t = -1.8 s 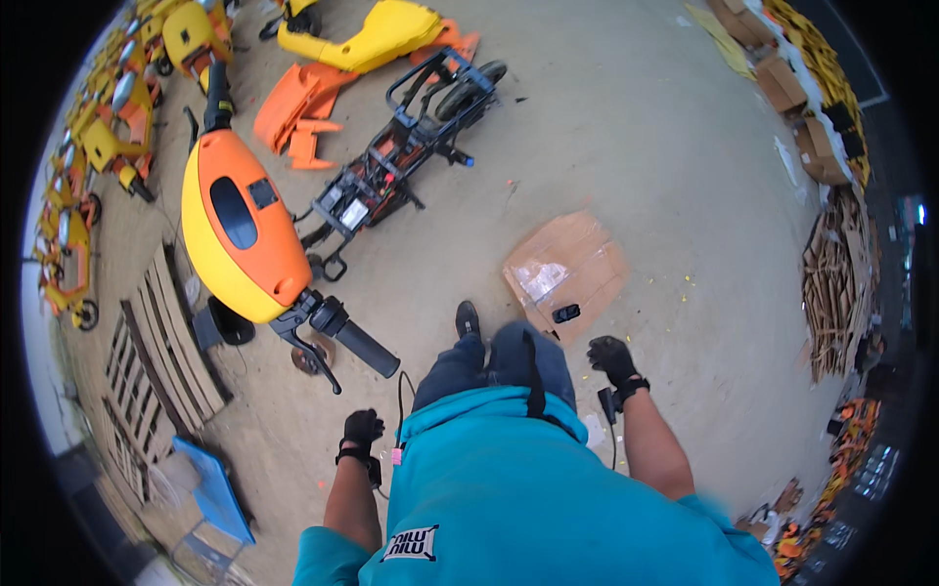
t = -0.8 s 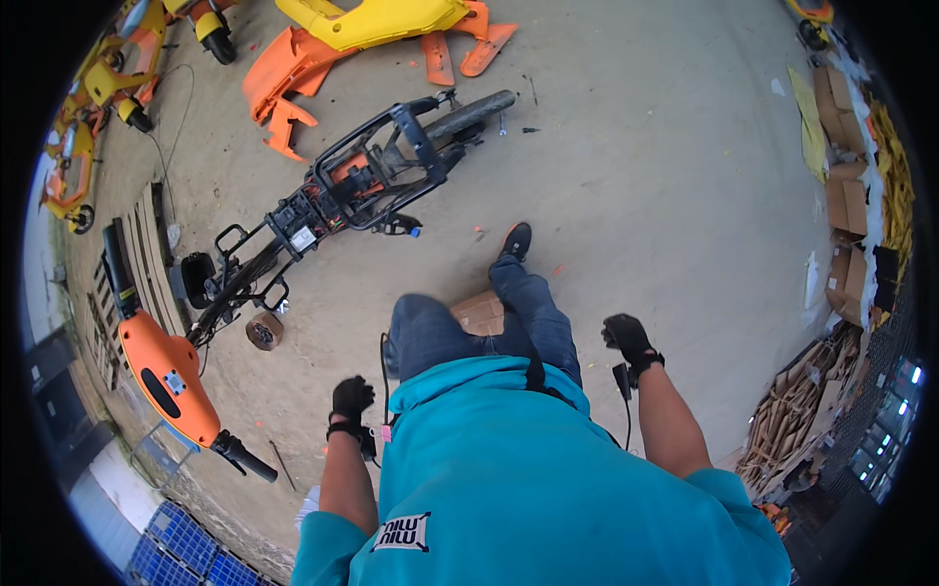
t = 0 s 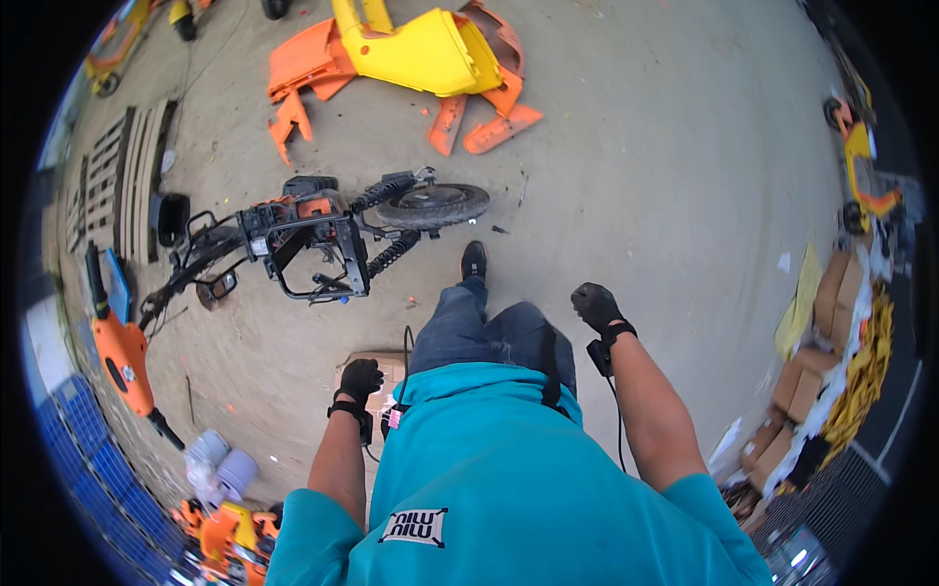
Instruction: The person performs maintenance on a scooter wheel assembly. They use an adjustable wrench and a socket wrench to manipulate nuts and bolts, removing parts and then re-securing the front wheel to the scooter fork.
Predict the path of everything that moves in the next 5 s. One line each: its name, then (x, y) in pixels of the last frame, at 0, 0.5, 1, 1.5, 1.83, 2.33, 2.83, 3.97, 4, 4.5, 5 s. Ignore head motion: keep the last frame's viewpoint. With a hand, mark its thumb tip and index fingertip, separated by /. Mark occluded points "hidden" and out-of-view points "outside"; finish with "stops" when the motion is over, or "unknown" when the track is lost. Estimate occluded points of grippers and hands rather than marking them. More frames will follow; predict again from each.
small silver open-end wrench: (478, 213) (478, 213) (478, 213) (478, 213) (478, 213) (478, 213) (478, 213) (478, 209) (479, 211) (493, 268) (426, 298)
black socket bit: (499, 230) (499, 230) (499, 230) (499, 230) (499, 230) (501, 230) (504, 281) (498, 309) (498, 309) hidden hidden
thin dark screwdriver bit: (522, 192) (522, 192) (522, 192) (519, 198) (518, 222) (521, 228) hidden hidden hidden hidden hidden
left hand: (379, 379)/(376, 373) (471, 361)/(475, 362) (557, 229)/(552, 229) (540, 246)/(533, 247) (530, 253)/(523, 255) (526, 256)/(520, 257) (512, 270)/(509, 272) (503, 295)/(497, 290) (502, 295)/(497, 290) (500, 328)/(496, 327) (597, 347)/(600, 346)
right hand: (575, 294)/(577, 296) (561, 182)/(565, 180) (532, 194)/(529, 186) (521, 195)/(518, 193) (497, 220)/(489, 216) (504, 227)/(499, 223) (520, 272)/(508, 276) (480, 208)/(476, 205) (482, 208)/(478, 206) (496, 266)/(493, 265) (428, 297)/(426, 290)

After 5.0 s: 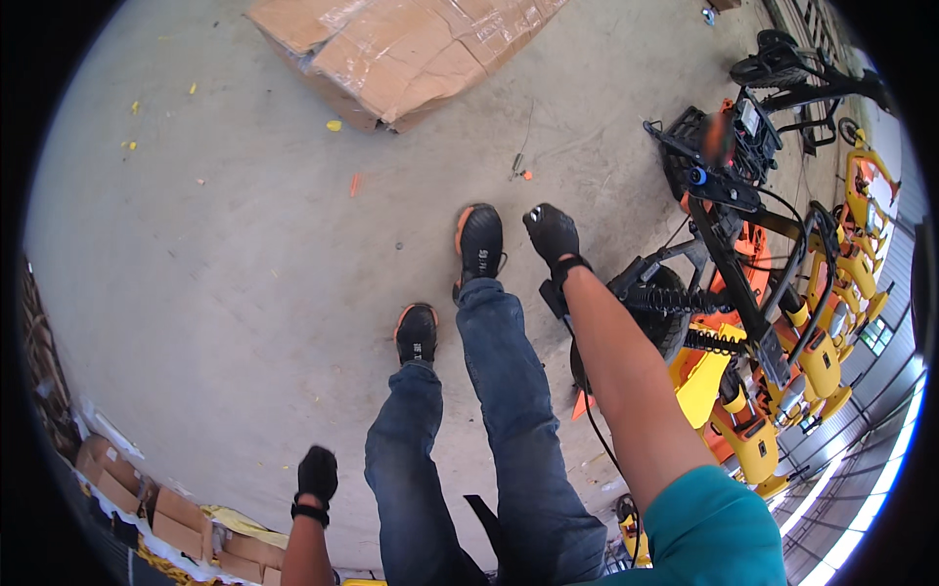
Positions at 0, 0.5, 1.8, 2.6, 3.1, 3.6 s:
small silver open-end wrench: (533, 217) (522, 168) hidden hidden hidden hidden
left hand: (332, 456)/(333, 460) (406, 494)/(407, 491) (348, 530)/(350, 529) unknown
right hand: (528, 217)/(535, 219) (519, 171)/(529, 173) (587, 326)/(592, 327) (595, 158)/(596, 235) unknown

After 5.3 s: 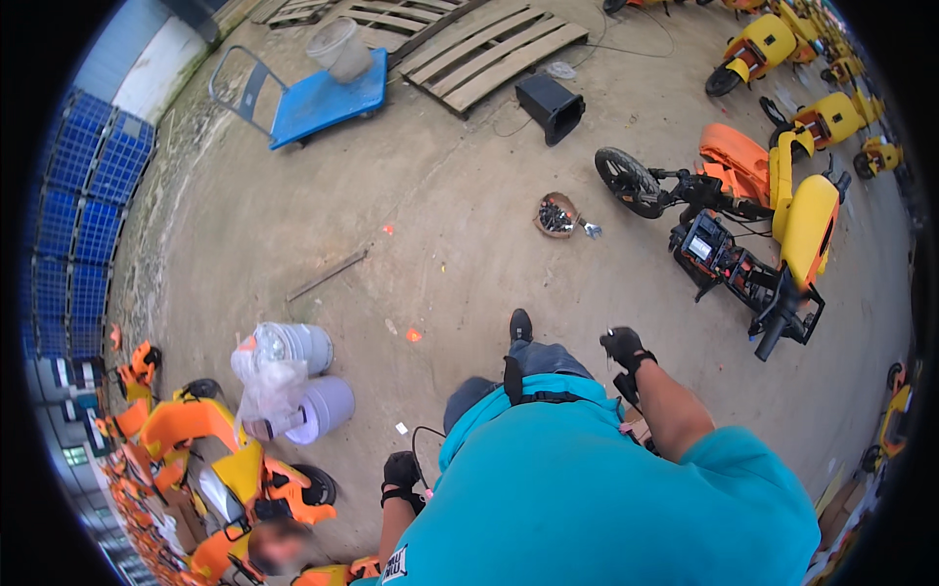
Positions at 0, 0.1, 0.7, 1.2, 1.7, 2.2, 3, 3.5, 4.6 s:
small silver open-end wrench: hidden (603, 306) (560, 326) (524, 300) (553, 210) (500, 210) (462, 176) (570, 131) (605, 88)
thin wire tool: hidden hidden hidden hidden hidden hidden (487, 193) (612, 151) hidden
left hand: (412, 454)/(416, 462) (396, 427)/(402, 437) (340, 258)/(343, 261) (376, 153)/(378, 153) (373, 124)/(374, 127) (439, 58)/(438, 60) (526, 29)/(529, 32) (639, 19)/(639, 25) (650, 112)/(650, 113)
right hand: (604, 339)/(609, 346) (596, 309)/(603, 316) (563, 316)/(568, 323) (536, 288)/(535, 301) (565, 207)/(563, 212) (515, 209)/(508, 215) (480, 181)/(473, 182) (597, 137)/(592, 138) (618, 90)/(640, 99)

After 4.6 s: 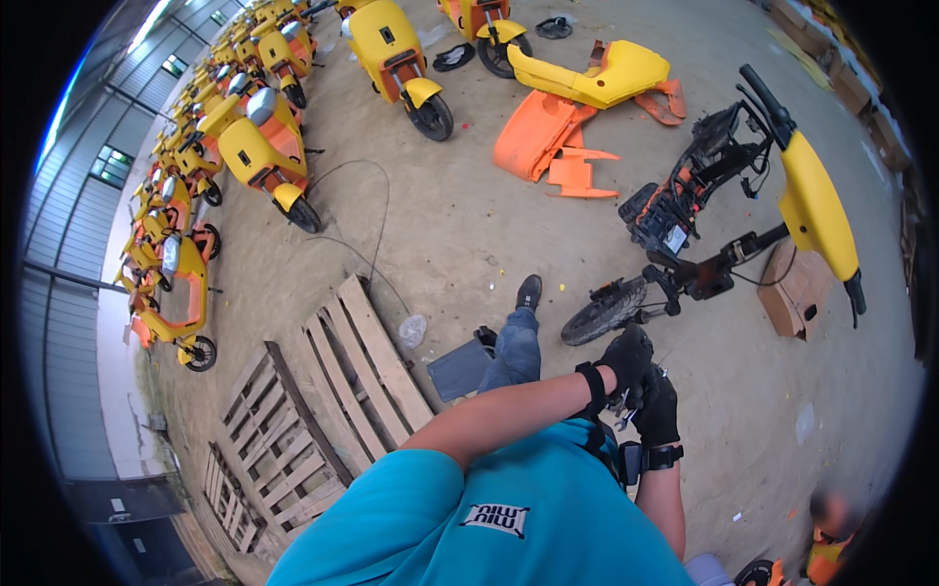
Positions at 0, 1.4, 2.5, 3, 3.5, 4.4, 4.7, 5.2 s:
small silver open-end wrench: (627, 418) (595, 390) hidden hidden hidden hidden (653, 388) (661, 378)
black plastic storage tub: (462, 368) (462, 368) (462, 368) (462, 368) (462, 368) (525, 376) (525, 377) (517, 378)
left hand: (648, 348)/(640, 343) (616, 340)/(614, 348) (607, 271)/(612, 270) (612, 287)/(620, 283) (546, 339)/(544, 335) (530, 394)/(523, 397) (519, 386)/(514, 382) (506, 386)/(504, 384)
right hand: (621, 393)/(640, 367) (623, 372)/(617, 372) (618, 395)/(615, 397) (621, 391)/(627, 391) (624, 394)/(626, 397) (644, 382)/(640, 386) (658, 380)/(656, 380) (667, 370)/(664, 370)

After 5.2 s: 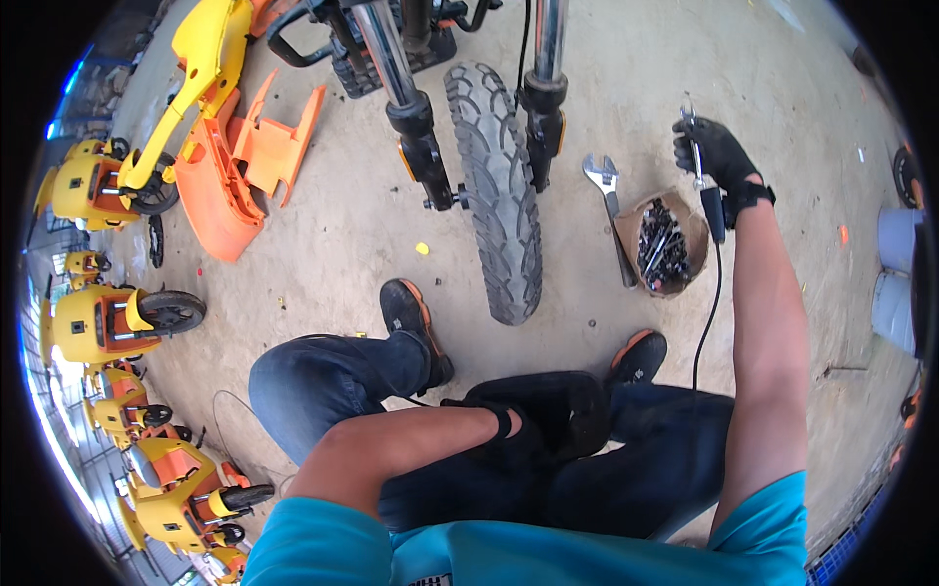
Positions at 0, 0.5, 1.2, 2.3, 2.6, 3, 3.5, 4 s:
small silver open-end wrench: (694, 146) (690, 104) (548, 279) (511, 256) (392, 231) (395, 219) (405, 212) (407, 210)
left hand: (538, 465)/(535, 454) (540, 443)/(540, 422) unknown
right hand: (684, 124)/(678, 131) (684, 76)/(669, 77) (678, 283)/(605, 198) (527, 279)/(510, 254) (538, 267)/(544, 235) (531, 282)/(536, 237) (530, 282)/(535, 237) (529, 283)/(527, 242)

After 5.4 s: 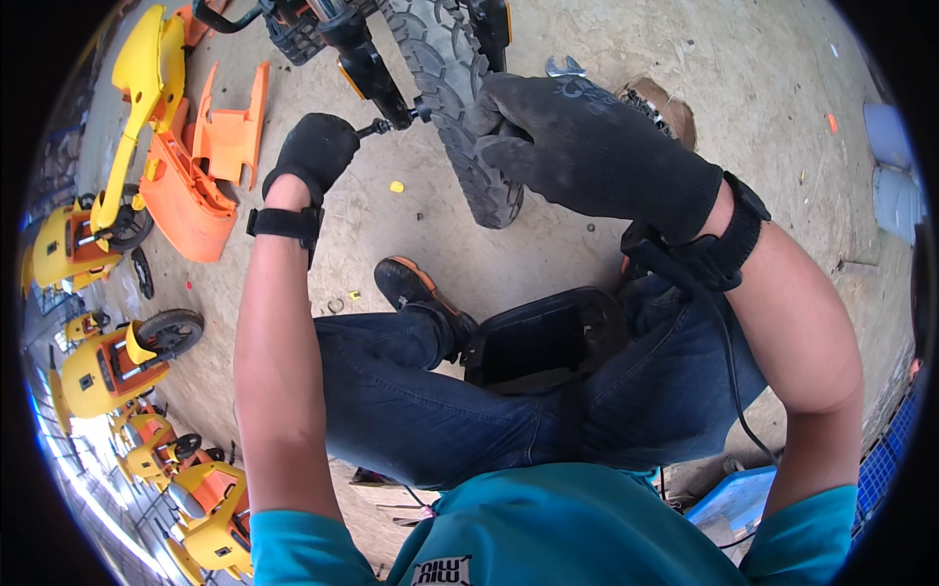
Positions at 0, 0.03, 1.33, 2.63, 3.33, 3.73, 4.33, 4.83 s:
small silver open-end wrench: (365, 132) (365, 132) (561, 309) (619, 78) (584, 88) (574, 90) (587, 125) (560, 191)
adjustable wrench with black handle: (566, 70) (566, 70) (566, 70) (566, 70) (566, 70) (566, 70) (566, 70) (590, 104)
left hand: (349, 138)/(349, 146) (349, 136)/(347, 145) (485, 208)/(495, 175) (473, 152)/(475, 112) (480, 148)/(481, 113) (480, 145)/(482, 111) (479, 151)/(481, 111) (476, 154)/(472, 114)
right hand: (502, 150)/(496, 112) (502, 149)/(497, 110) (546, 189)/(507, 227) (526, 121)/(530, 120) (519, 129)/(525, 129) (512, 132)/(514, 132) (551, 156)/(552, 165) (608, 154)/(612, 147)

